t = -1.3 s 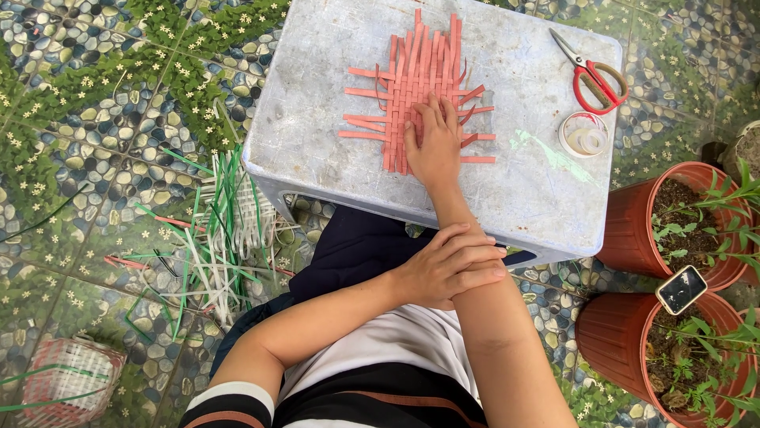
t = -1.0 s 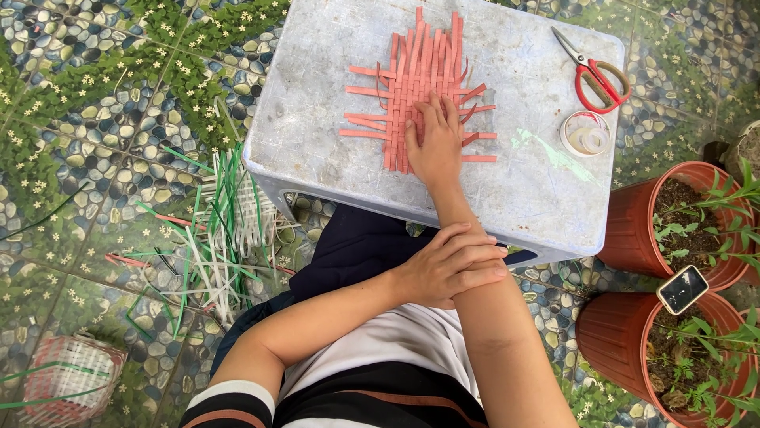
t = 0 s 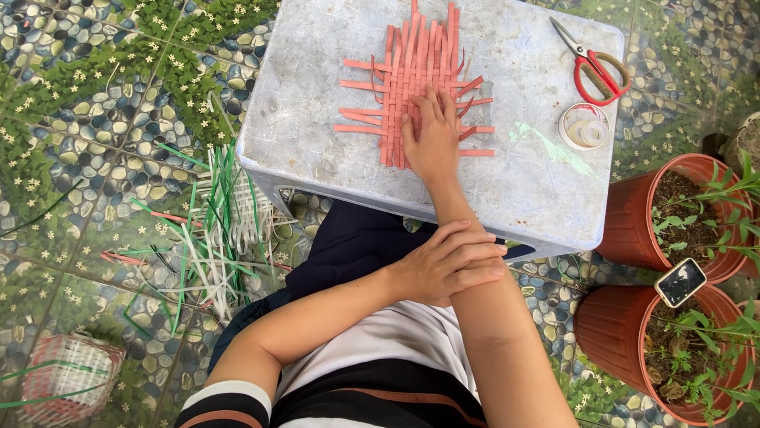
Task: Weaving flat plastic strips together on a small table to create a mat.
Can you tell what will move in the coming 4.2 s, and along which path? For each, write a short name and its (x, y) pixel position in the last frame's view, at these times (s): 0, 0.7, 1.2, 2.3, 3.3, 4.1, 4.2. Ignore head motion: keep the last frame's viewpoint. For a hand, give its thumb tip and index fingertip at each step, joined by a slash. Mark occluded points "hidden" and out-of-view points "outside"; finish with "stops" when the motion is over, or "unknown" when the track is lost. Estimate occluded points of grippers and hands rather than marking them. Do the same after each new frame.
left hand: (482, 279)/(508, 274) (485, 282)/(508, 272) (493, 294)/(526, 273) (384, 82)/(353, 58) (378, 97)/(352, 68) stops
right hand: (407, 119)/(412, 104) (407, 119)/(413, 103) (411, 115)/(413, 103) (476, 128)/(493, 102) (477, 136)/(495, 109) stops

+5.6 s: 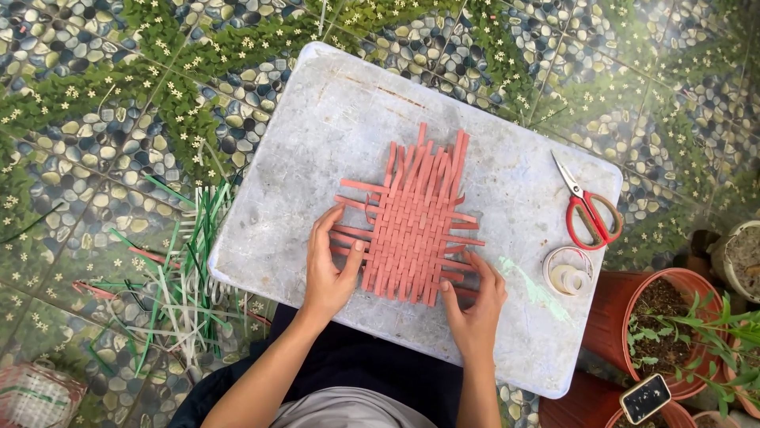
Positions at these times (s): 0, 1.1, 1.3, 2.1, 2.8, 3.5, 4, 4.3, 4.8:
left hand: (358, 241)/(342, 209) (344, 240)/(341, 222) (370, 256)/(362, 242) (392, 264)/(369, 221) (392, 267)/(371, 222) (385, 266)/(370, 237) (392, 237)/(374, 215) (394, 238)/(371, 216) (391, 235)/(378, 213)
right hand: (444, 284)/(469, 256) (427, 285)/(458, 252) (426, 285)/(461, 247) (417, 290)/(465, 232) (413, 297)/(467, 235) (488, 300)/(500, 261) (483, 228)/(456, 222) (493, 225)/(457, 217) (488, 224)/(456, 217)

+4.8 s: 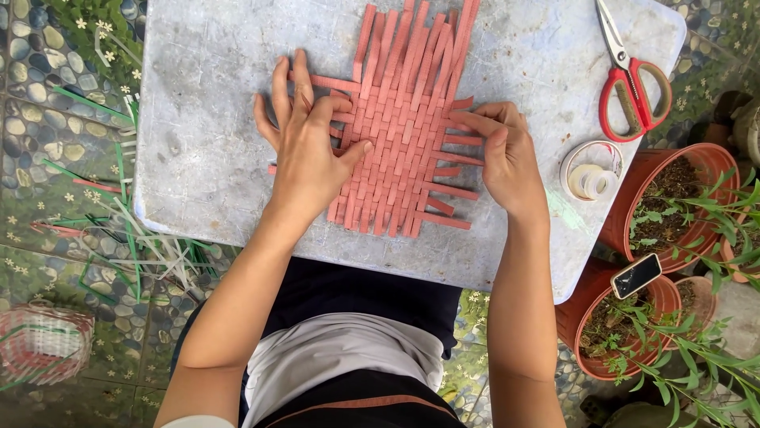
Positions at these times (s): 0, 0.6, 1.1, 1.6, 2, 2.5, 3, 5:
left hand: (368, 147)/(347, 119) (377, 146)/(354, 122) (367, 143)/(358, 122) (302, 204)/(297, 159) (315, 195)/(317, 145) (329, 200)/(334, 154) (335, 199)/(337, 160) (309, 183)/(324, 174)
right hand: (500, 128)/(453, 115) (523, 139)/(456, 132) (511, 130)/(456, 131) (577, 221)/(527, 199) (528, 214)/(470, 202) (494, 216)/(443, 197) (498, 228)/(444, 200) unknown

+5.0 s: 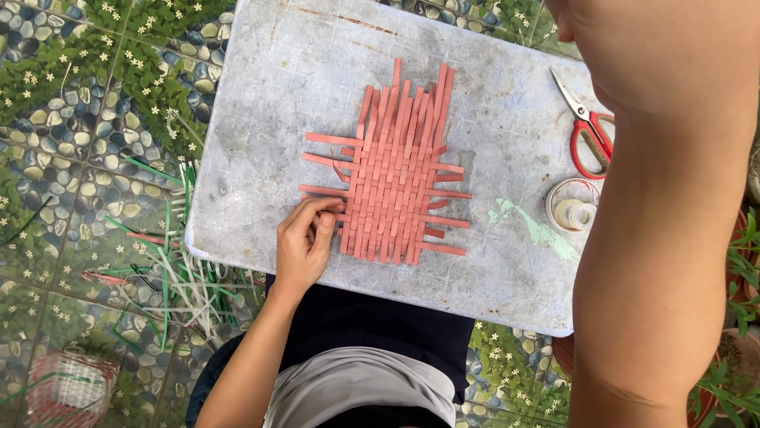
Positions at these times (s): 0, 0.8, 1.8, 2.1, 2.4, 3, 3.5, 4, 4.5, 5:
left hand: (329, 211)/(341, 206) (331, 214)/(341, 210) (331, 215)/(341, 211) (331, 214)/(341, 211) (333, 211)/(343, 207) (334, 209)/(346, 206) (335, 206)/(344, 196) (339, 212)/(346, 186) (360, 218)/(360, 177) (372, 213)/(369, 174)

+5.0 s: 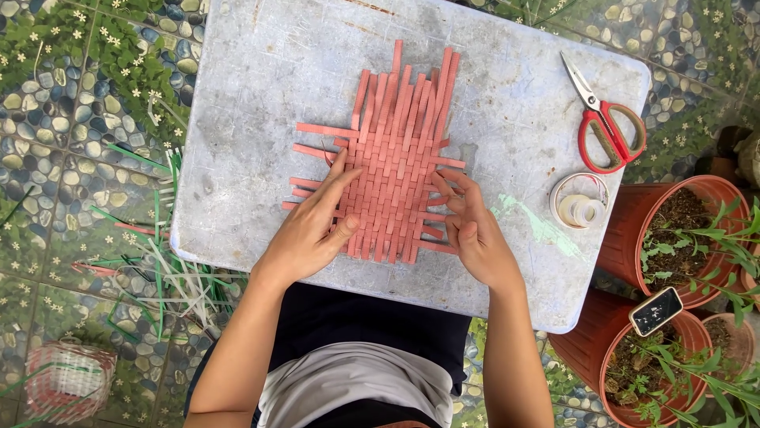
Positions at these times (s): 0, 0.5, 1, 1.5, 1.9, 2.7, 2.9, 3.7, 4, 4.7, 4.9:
left hand: (364, 216)/(361, 171) (370, 207)/(362, 164) (366, 206)/(360, 160) (378, 217)/(362, 163) (367, 214)/(361, 173) (340, 220)/(342, 198) (347, 222)/(345, 197) (263, 206)/(270, 188) (284, 204)/(291, 187) (359, 184)/(361, 162) (364, 177)/(359, 158)
right hand: (474, 227)/(442, 175) (474, 229)/(440, 176) (479, 229)/(439, 177) (478, 226)/(439, 177) (471, 239)/(438, 180) (481, 215)/(439, 179) (486, 212)/(434, 177) (500, 240)/(485, 226) (506, 222)/(493, 205) (462, 171)/(431, 167) (469, 154)/(435, 160)

